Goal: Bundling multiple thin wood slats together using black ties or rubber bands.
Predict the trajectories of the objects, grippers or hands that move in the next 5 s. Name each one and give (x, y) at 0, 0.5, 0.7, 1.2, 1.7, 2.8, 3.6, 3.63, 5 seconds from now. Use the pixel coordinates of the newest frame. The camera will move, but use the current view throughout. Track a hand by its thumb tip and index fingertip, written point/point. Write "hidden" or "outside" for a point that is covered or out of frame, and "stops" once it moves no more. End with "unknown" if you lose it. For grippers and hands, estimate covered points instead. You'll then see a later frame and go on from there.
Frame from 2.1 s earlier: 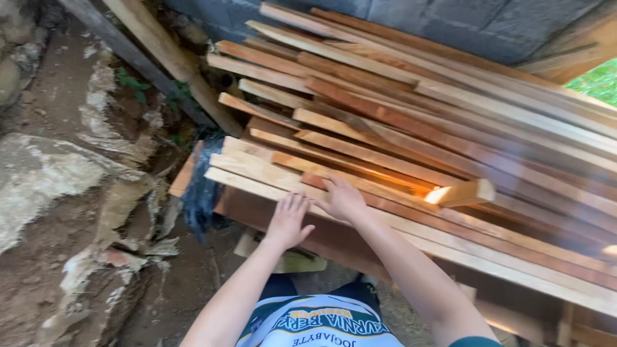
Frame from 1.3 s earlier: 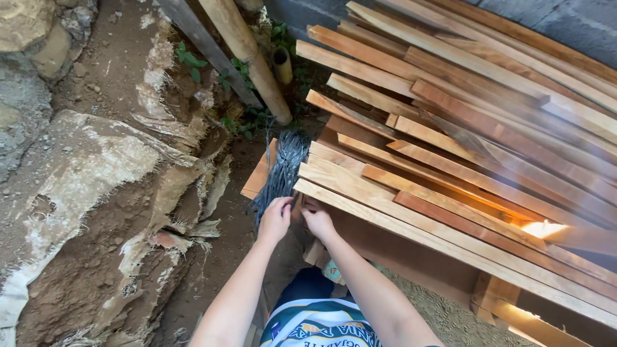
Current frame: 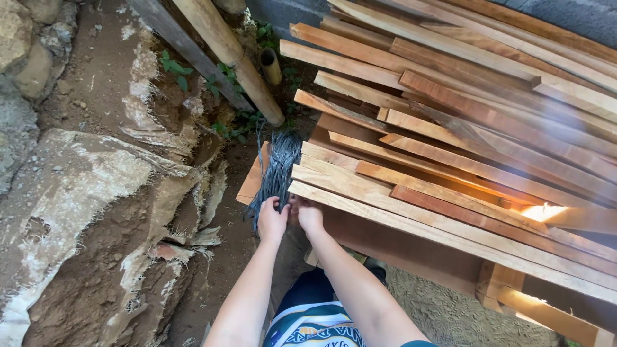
black plastic tie strip: (288, 203) (280, 201) (274, 194) (283, 181) (347, 162) (452, 173) (464, 215) (463, 215) (481, 230)
left hand: (286, 207)/(278, 201) (276, 205)/(275, 201) (278, 207)/(279, 202) (282, 200)/(280, 199) (292, 189)/(292, 192) (460, 177)/(451, 169) (406, 231)/(417, 227) (406, 231)/(418, 226) (400, 231)/(409, 225)
right hand: (291, 196)/(296, 200) (283, 198)/(293, 205) (271, 190)/(276, 194) (291, 195)/(281, 198) (357, 182)/(346, 182) (472, 181)/(457, 174) (462, 190)/(460, 195) (461, 191)/(457, 194) (472, 189)/(465, 197)

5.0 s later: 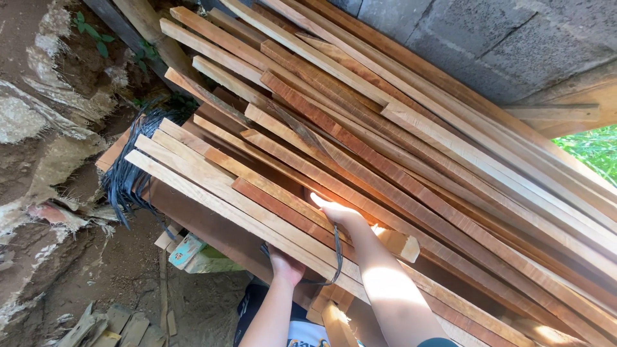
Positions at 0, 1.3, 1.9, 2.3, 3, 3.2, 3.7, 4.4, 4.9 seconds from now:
black plastic tie strip: (338, 253) (337, 251) (321, 239) (287, 232) (304, 200) (304, 202) (323, 233) (322, 241) (322, 240)
left hand: (273, 238)/(288, 235) (273, 263)/(285, 268) (322, 249)/(321, 248) (302, 215)/(312, 228) (316, 234)/(314, 262) (346, 182)/(343, 204) (361, 183)/(356, 183) (338, 225)/(336, 225) (336, 226)/(334, 224)
right hand: (316, 205)/(320, 214) (342, 223)/(343, 227) (323, 225)/(321, 232) (325, 243)/(322, 211) (339, 215)/(334, 212) (339, 221)/(338, 215) (335, 217)/(333, 223) (342, 211)/(340, 214) (343, 226)/(338, 222)

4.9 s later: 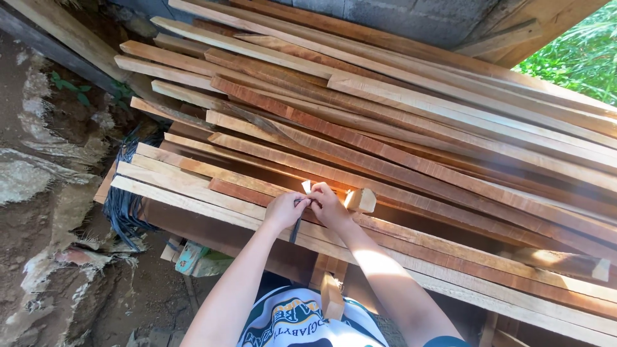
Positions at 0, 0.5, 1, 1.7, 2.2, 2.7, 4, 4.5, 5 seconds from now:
black plastic tie strip: (297, 222) (299, 222) (300, 221) (306, 213) (307, 210) (305, 219) (311, 201) (308, 204) (305, 211)
left hand: (306, 205)/(306, 205) (307, 205)/(306, 205) (306, 203)/(305, 205) (302, 207)/(298, 221) (304, 216)/(306, 231) (304, 198)/(304, 202) (309, 202)/(303, 211) (306, 203)/(302, 211) (310, 199)/(310, 205)
right hand: (313, 203)/(306, 201) (315, 204)/(311, 204) (304, 202)/(304, 200) (312, 186)/(317, 188) (317, 185)/(315, 191) (310, 192)/(316, 191) (306, 196)/(310, 207) (308, 195)/(309, 203) (315, 193)/(316, 196)

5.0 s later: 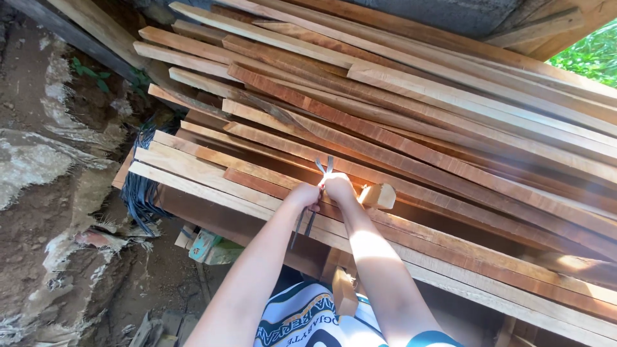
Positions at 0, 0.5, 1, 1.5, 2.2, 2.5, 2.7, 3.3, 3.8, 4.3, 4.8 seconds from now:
left hand: (322, 193)/(321, 199) (315, 194)/(313, 202) (316, 202)/(314, 214) (323, 197)/(310, 203) (320, 196)/(311, 201) (320, 196)/(311, 202) (319, 195)/(312, 201) (319, 193)/(314, 202) (318, 194)/(319, 207) (324, 195)/(316, 208) (321, 195)/(314, 206)

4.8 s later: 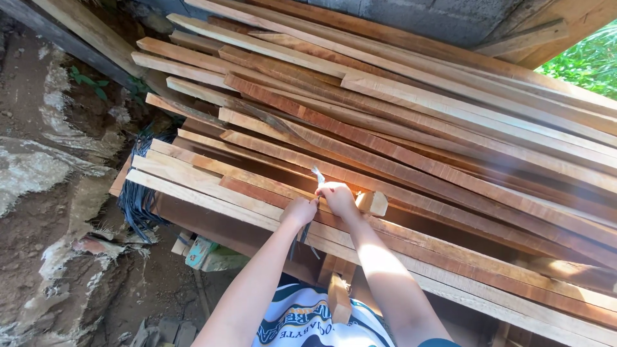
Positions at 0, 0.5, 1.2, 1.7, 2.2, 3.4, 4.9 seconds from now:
left hand: (316, 200)/(309, 211) (315, 200)/(311, 211) (314, 201)/(309, 214) (315, 203)/(309, 214) (315, 204)/(315, 220) (305, 187)/(312, 184) (320, 187)/(318, 189)

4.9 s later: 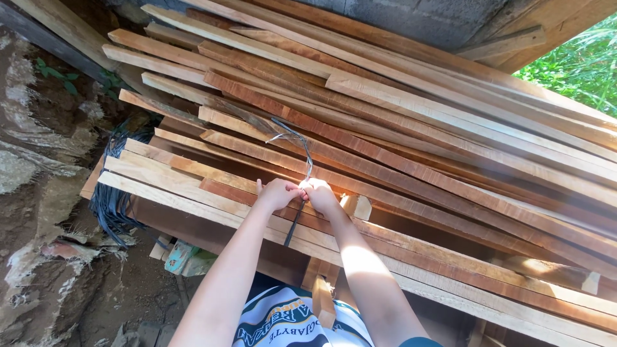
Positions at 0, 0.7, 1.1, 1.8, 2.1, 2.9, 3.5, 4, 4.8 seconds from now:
right hand: (302, 184)/(301, 191) (303, 193)/(300, 197) (304, 196)/(302, 197) (305, 197)/(311, 201) (307, 206)/(312, 211) (296, 187)/(296, 189) (301, 181)/(298, 171) (305, 173)/(301, 169) (304, 182)/(306, 183)

